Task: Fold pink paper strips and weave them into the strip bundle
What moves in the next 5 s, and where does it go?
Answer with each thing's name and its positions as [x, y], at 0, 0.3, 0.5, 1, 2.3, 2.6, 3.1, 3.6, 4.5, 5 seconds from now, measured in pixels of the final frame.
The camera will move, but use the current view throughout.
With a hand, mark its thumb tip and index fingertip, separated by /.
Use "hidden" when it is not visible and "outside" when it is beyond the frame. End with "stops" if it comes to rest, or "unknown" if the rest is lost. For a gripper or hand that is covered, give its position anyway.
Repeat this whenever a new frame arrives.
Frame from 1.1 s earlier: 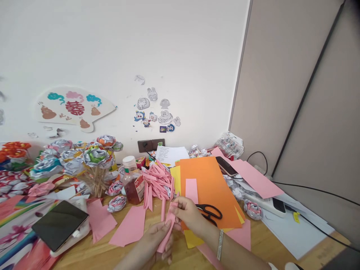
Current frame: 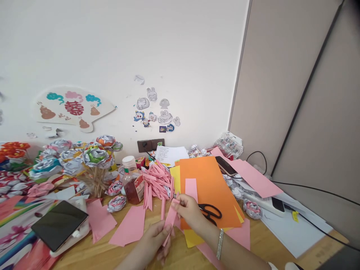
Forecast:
pink paper strip: [170, 221] [168, 216] [168, 213] [169, 213] [166, 211] [168, 214] [169, 216] [173, 233] [165, 225] [164, 237]
left hand: [173, 222]/[174, 236] [173, 219]/[171, 230] [170, 218]/[170, 229] [173, 221]/[170, 232] [170, 218]/[168, 228] [174, 223]/[174, 230] [175, 226]/[172, 232] [169, 215]/[178, 225] [170, 214]/[168, 228] [170, 216]/[169, 225]
right hand: [172, 203]/[177, 208] [173, 199]/[179, 207] [167, 213]/[170, 216] [169, 211]/[177, 224] [175, 204]/[176, 218] [169, 213]/[177, 224] [177, 197]/[181, 207] [169, 212]/[172, 220] [170, 208]/[169, 220] [167, 215]/[169, 215]

